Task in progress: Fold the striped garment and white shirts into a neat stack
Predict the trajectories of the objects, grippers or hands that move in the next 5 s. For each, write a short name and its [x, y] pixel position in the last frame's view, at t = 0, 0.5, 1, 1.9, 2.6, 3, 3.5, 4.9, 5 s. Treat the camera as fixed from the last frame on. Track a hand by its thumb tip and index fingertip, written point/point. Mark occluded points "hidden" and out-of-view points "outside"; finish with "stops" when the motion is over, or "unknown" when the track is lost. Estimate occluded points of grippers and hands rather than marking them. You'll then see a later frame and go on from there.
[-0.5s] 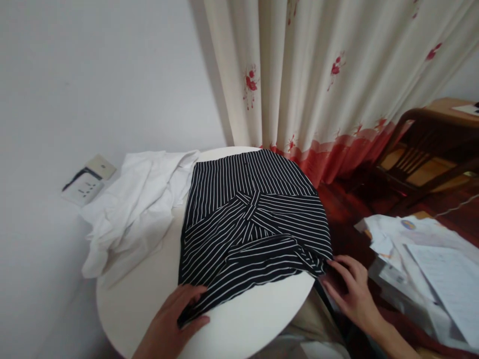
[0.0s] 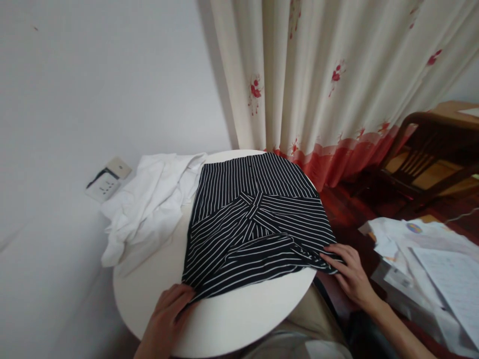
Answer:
left hand: [196, 301]/[197, 297] [184, 307]/[184, 312] [175, 307]/[174, 314] [256, 268]/[260, 242] [199, 305]/[219, 289] [182, 309]/[203, 300] [176, 312]/[195, 297] [206, 219]/[203, 228] [206, 218]/[201, 228]
right hand: [333, 268]/[321, 256] [331, 274]/[333, 279] [335, 274]/[336, 274] [268, 265]/[268, 236] [327, 279]/[321, 259] [327, 273]/[325, 266] [337, 274]/[324, 268] [297, 204]/[306, 209] [297, 203]/[307, 209]

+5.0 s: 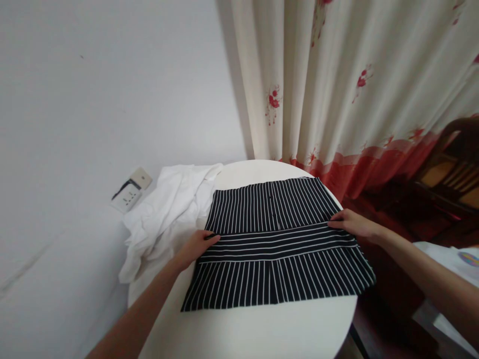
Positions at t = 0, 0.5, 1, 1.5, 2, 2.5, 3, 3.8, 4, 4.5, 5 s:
left hand: [223, 237]/[217, 246] [221, 229]/[215, 240] [222, 227]/[220, 224] [273, 251]/[275, 231] [226, 246]/[224, 229] [273, 239]/[272, 222] [274, 240]/[274, 222] [274, 239]/[273, 219] [275, 240]/[274, 222] [222, 228]/[222, 233] [220, 231]/[217, 232]
right hand: [323, 225]/[334, 232] [320, 216]/[332, 223] [319, 211]/[325, 214] [279, 246]/[277, 226] [323, 226]/[326, 211] [279, 234]/[274, 218] [279, 234]/[279, 220] [319, 223]/[323, 211] [317, 222]/[319, 210] [318, 213]/[319, 217] [327, 215]/[328, 217]

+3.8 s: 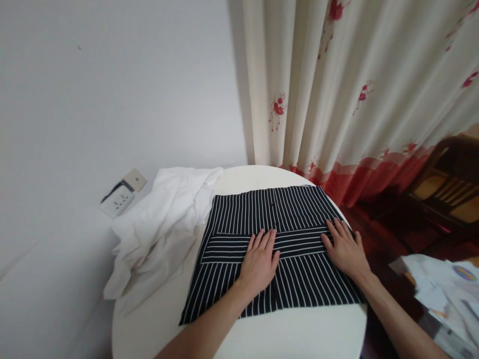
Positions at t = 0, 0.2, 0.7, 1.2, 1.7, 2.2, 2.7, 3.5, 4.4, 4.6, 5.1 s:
black and white striped garment: [272, 245] [272, 245] [276, 247] [273, 248] [275, 247] [275, 247] [275, 247] [275, 250] [284, 310] [276, 282] [269, 260]
left hand: [280, 251]/[278, 230] [280, 252]/[280, 233] [223, 237]/[223, 242] [220, 239]/[217, 241] [284, 260]/[282, 238] [251, 258]/[251, 238] [256, 284]/[254, 256] [191, 315]/[208, 297] [158, 335]/[163, 321] [169, 279]/[171, 277] [195, 241]/[194, 247]
right hand: [325, 235]/[328, 222] [323, 233]/[324, 221] [323, 224]/[324, 228] [332, 226]/[333, 229] [283, 251]/[275, 233] [317, 245]/[314, 227] [311, 273]/[309, 247] [375, 297]/[360, 280] [405, 271]/[394, 263] [365, 228]/[360, 223] [319, 208]/[319, 209]

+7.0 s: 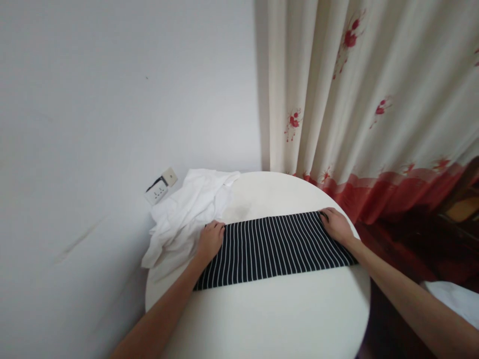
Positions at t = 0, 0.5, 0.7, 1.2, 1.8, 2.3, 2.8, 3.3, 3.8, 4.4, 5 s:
black and white striped garment: [274, 246] [274, 246] [274, 246] [274, 245] [277, 261] [273, 261] [274, 260] [273, 261] [274, 249] [272, 243] [276, 245]
left hand: [223, 228]/[226, 226] [227, 238]/[231, 227] [227, 285]/[241, 259] [197, 271]/[212, 262] [214, 237]/[210, 243] [216, 229]/[215, 234] [209, 237]/[205, 227] [216, 229]/[213, 225] [210, 218]/[208, 219] [214, 223]/[214, 219] [260, 233]/[262, 220]
right hand: [322, 215]/[320, 212] [322, 219]/[321, 212] [328, 266]/[317, 246] [355, 247]/[345, 242] [327, 214]/[332, 216] [317, 212]/[321, 215] [324, 217]/[327, 216] [320, 213]/[323, 215] [320, 206]/[324, 209] [319, 208]/[323, 210] [291, 220]/[290, 208]

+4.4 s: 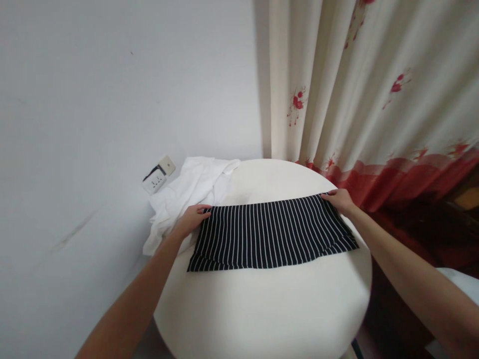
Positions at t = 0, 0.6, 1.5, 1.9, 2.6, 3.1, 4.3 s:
left hand: [212, 213]/[212, 208] [259, 222]/[262, 209] [244, 220]/[242, 209] [231, 222]/[229, 210] [278, 231]/[280, 216] stops
right hand: [321, 196]/[325, 199] [291, 209]/[291, 197] [297, 211]/[300, 200] [307, 209]/[311, 198] [287, 225]/[284, 210] [282, 230]/[280, 215] [290, 220]/[289, 206]

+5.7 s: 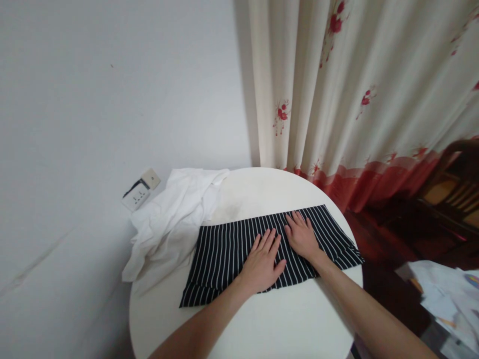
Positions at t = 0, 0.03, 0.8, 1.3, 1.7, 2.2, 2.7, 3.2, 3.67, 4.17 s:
black and white striped garment: [270, 249] [270, 249] [270, 249] [270, 249] [270, 249] [270, 249] [265, 254] [270, 275] [272, 310] [252, 276]
left hand: [285, 261]/[283, 237] [285, 262]/[283, 237] [281, 256]/[277, 232] [231, 236]/[227, 226] [273, 258]/[273, 237] [272, 256]/[273, 237] [272, 256]/[273, 238] [279, 258]/[278, 236] [293, 237]/[286, 219] [235, 226]/[246, 228]
right hand: [288, 226]/[287, 216] [290, 225]/[290, 215] [279, 233]/[277, 221] [278, 235]/[279, 221] [279, 234]/[279, 220] [336, 227]/[338, 221] [327, 228]/[331, 229] [337, 213]/[331, 207] [322, 204]/[313, 194] [258, 219]/[251, 208]

